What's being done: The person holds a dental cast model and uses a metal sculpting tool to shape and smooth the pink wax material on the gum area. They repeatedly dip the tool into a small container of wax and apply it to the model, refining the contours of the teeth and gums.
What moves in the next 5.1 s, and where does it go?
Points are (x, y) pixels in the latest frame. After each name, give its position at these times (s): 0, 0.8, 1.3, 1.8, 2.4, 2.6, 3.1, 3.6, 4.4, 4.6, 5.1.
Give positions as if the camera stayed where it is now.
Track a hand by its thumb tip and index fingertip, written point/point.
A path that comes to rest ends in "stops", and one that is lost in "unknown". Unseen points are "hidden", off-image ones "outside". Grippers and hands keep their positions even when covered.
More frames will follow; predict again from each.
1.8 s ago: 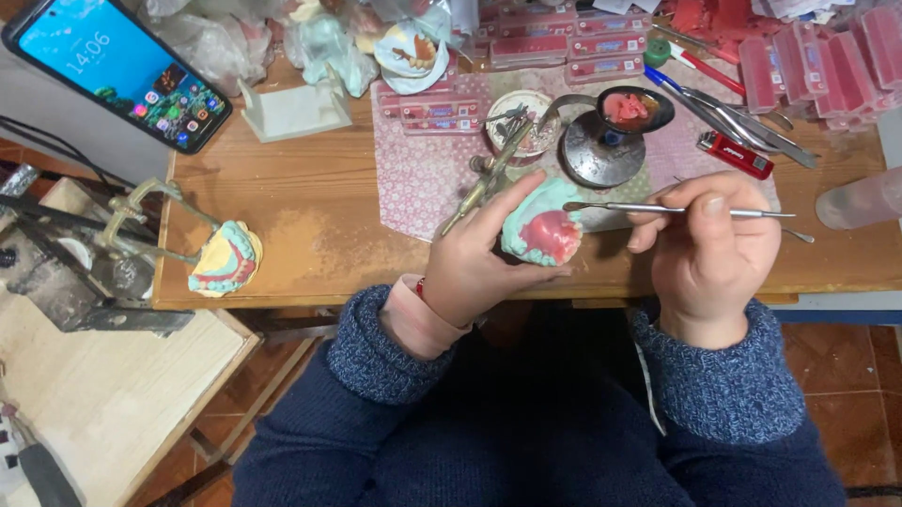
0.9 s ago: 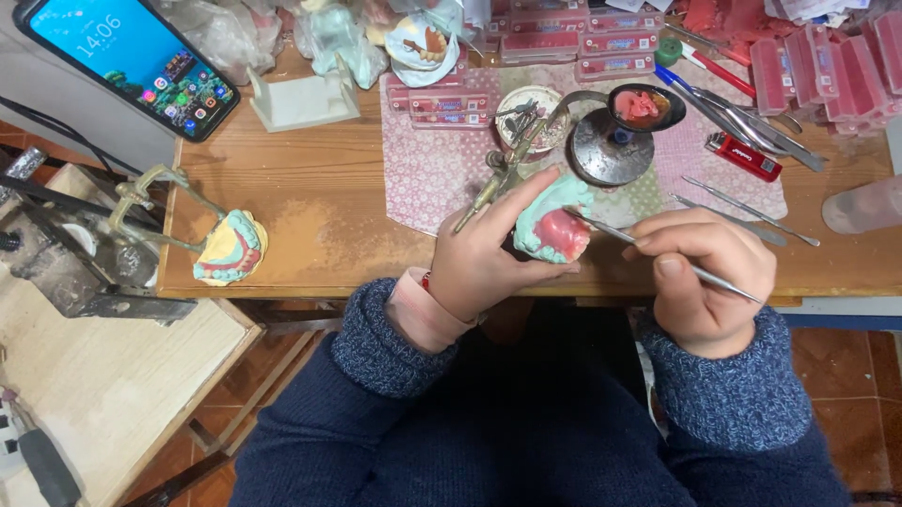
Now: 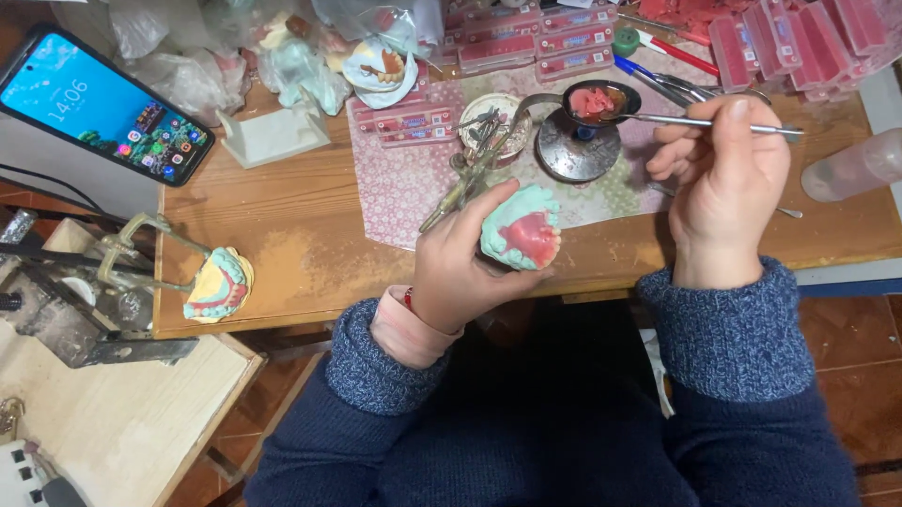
metal wax sculpting tool: (705, 124) (649, 223) (708, 128) (648, 196) (629, 214) (622, 219) (610, 239) (650, 230) (703, 135) (648, 188) (604, 227)
right hand: (742, 105)/(702, 123) (672, 212)/(644, 219) (741, 110)/(702, 124) (694, 178)/(650, 194) (645, 205)/(618, 213) (631, 213)/(607, 222) (609, 235)/(594, 235) (658, 224)/(632, 230) (734, 123)/(684, 137) (698, 171)/(645, 188) (628, 215)/(588, 220)

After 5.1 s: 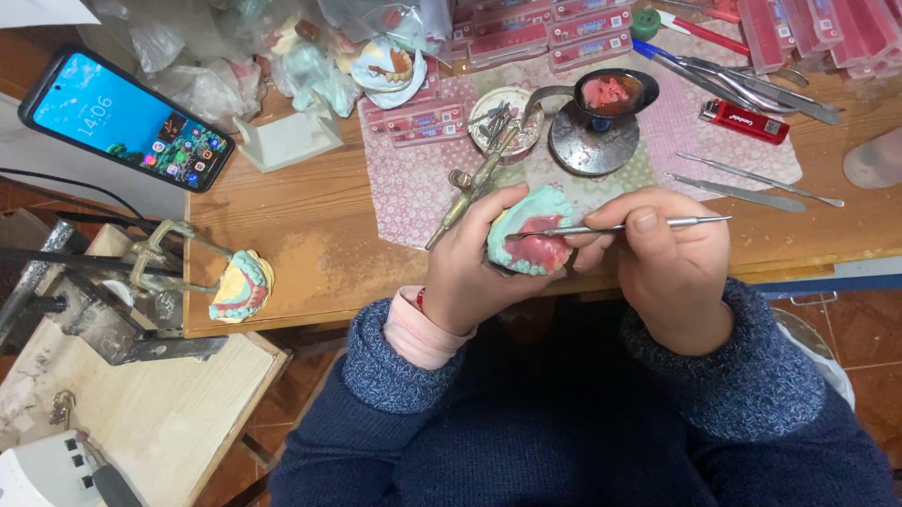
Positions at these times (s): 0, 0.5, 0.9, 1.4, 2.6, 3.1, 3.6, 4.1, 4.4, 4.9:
green dental cast with pink wax palate on a metal articulator arm: (531, 232) (531, 232) (531, 230) (531, 228) (526, 225) (512, 220) (501, 222) (503, 228) (501, 229) (481, 217)
metal wax sculpting tool: (617, 228) (623, 227) (613, 255) (595, 282) (736, 151) (723, 153) (710, 164) (713, 185) stops
left hand: (558, 261)/(519, 186) (554, 263)/(519, 185) (553, 265)/(519, 184) (551, 264)/(519, 181) (554, 263)/(515, 179) (544, 257)/(499, 174) (535, 261)/(498, 172) (532, 271)/(495, 176) (533, 265)/(490, 177) (519, 245)/(488, 178)
right hand: (642, 215)/(600, 221) (639, 215)/(603, 221) (611, 244)/(592, 239) (578, 287)/(571, 261) (762, 148)/(724, 145) (744, 141)/(718, 149) (750, 163)/(704, 162) (742, 184)/(712, 188) stops

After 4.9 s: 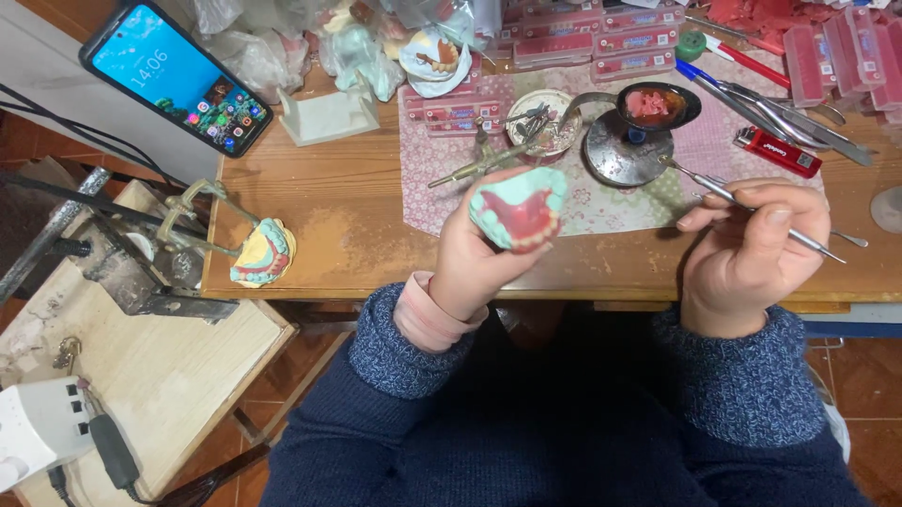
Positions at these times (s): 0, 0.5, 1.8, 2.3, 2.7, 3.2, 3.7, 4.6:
green dental cast with pink wax palate on a metal articulator arm: (519, 210) (511, 193) (537, 209) stops
metal wax sculpting tool: (757, 211) (746, 203) (703, 242) (635, 284) (631, 295) (768, 138) (778, 170) (674, 264)
left hand: (553, 241)/(531, 172) (528, 224)/(529, 205) (554, 246)/(501, 241) (549, 239)/(495, 238) (547, 240)/(496, 235) (543, 244)/(499, 247) stops
right hand: (784, 209)/(753, 204) (773, 201)/(744, 202) (741, 248)/(706, 230) (612, 285)/(632, 259) (608, 300)/(623, 272) (806, 116)/(769, 133) (810, 151)/(760, 165) (678, 267)/(662, 248)

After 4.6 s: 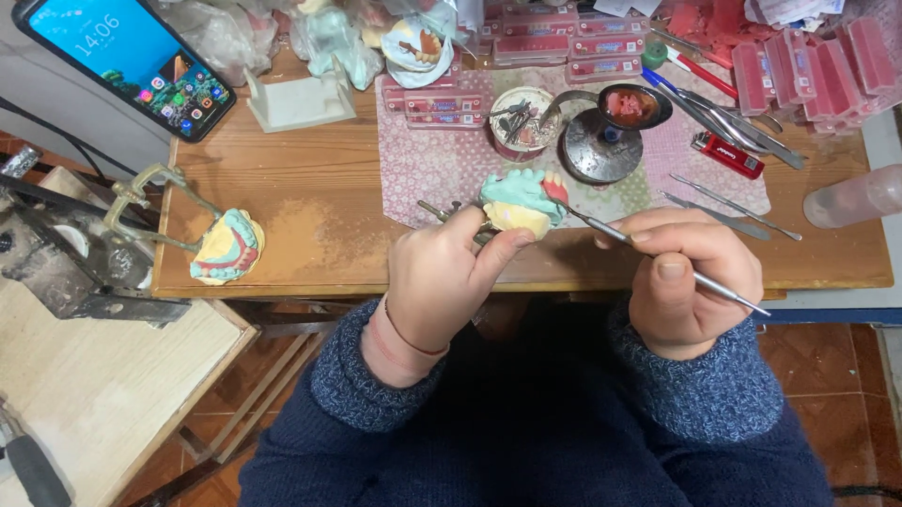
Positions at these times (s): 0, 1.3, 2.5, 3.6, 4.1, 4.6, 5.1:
metal wax sculpting tool: (660, 256) (733, 146) (660, 274) (738, 176) (650, 267) (634, 271) (638, 292)
left hand: (530, 233)/(483, 240) (507, 228)/(516, 239) (508, 228)/(519, 243) (519, 254)/(531, 242) stops
right hand: (667, 258)/(645, 241) (765, 124)/(720, 140) (669, 277)/(649, 255) (781, 160)/(726, 169) (662, 277)/(646, 249) (622, 283)/(615, 250) (629, 301)/(623, 269)

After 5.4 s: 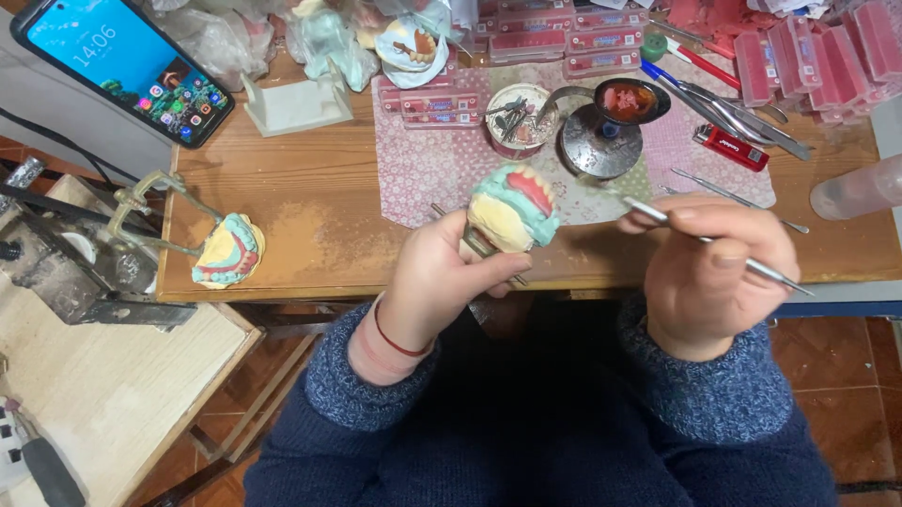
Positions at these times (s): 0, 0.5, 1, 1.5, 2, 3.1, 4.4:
green dental cast with pink wax palate on a metal articulator arm: (513, 207) (519, 217) (516, 217) (507, 218) (511, 220) (514, 227) (512, 231)
metal wax sculpting tool: (698, 237) (644, 244) (671, 233) (726, 140) (671, 226) (631, 269) (667, 251)
left hand: (525, 260)/(509, 239) (531, 266)/(501, 230) (527, 267)/(499, 229) (519, 265)/(523, 243) (518, 265)/(530, 262) (523, 270)/(533, 270) (517, 278)/(531, 265)
right hand: (729, 258)/(689, 225) (659, 257)/(627, 233) (701, 244)/(658, 224) (756, 118)/(712, 135) (709, 227)/(664, 217) (637, 273)/(618, 249) (653, 241)/(646, 240)

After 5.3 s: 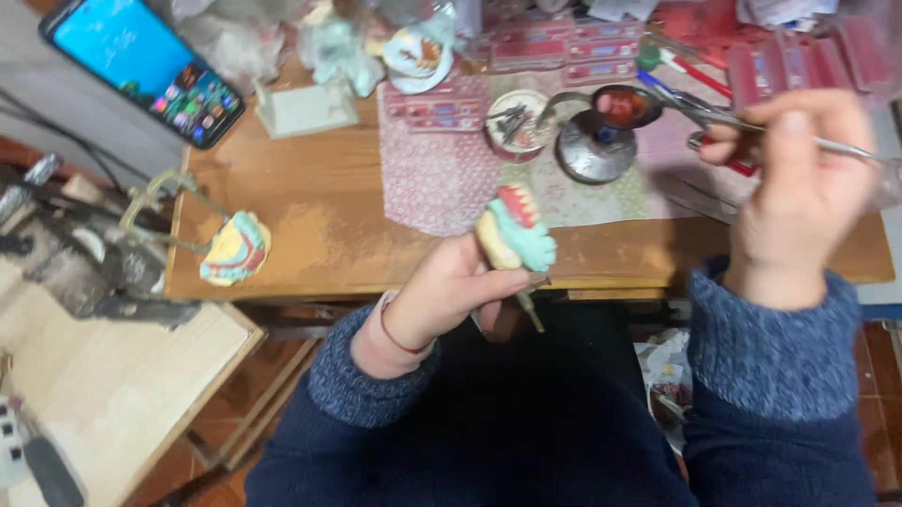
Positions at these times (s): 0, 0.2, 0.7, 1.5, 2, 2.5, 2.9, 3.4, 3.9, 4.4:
green dental cast with pink wax palate on a metal articulator arm: (514, 230) (508, 223) (449, 214) (448, 203) (442, 195) (448, 218) (551, 221) (554, 207) (554, 198) (554, 199)
metal wax sculpting tool: (782, 137) (748, 137) (764, 110) (719, 177) (675, 200) (665, 176) hidden hidden hidden hidden
left hand: (524, 276)/(536, 249) (517, 269)/(533, 254) (494, 257)/(491, 252) (471, 239)/(478, 229) (468, 229)/(472, 228) (476, 239)/(476, 245) (548, 241)/(567, 198) (550, 222)/(568, 177) (547, 220)/(568, 181) (546, 221)/(568, 184)
right hand: (793, 124)/(764, 134) (759, 121)/(734, 132) (768, 87)/(742, 94) (679, 233)/(684, 172) (690, 213)/(691, 204) (654, 178)/(668, 172) (632, 177)/(649, 165) (623, 174)/(638, 161) (624, 173)/(644, 166) (619, 175)/(634, 161)

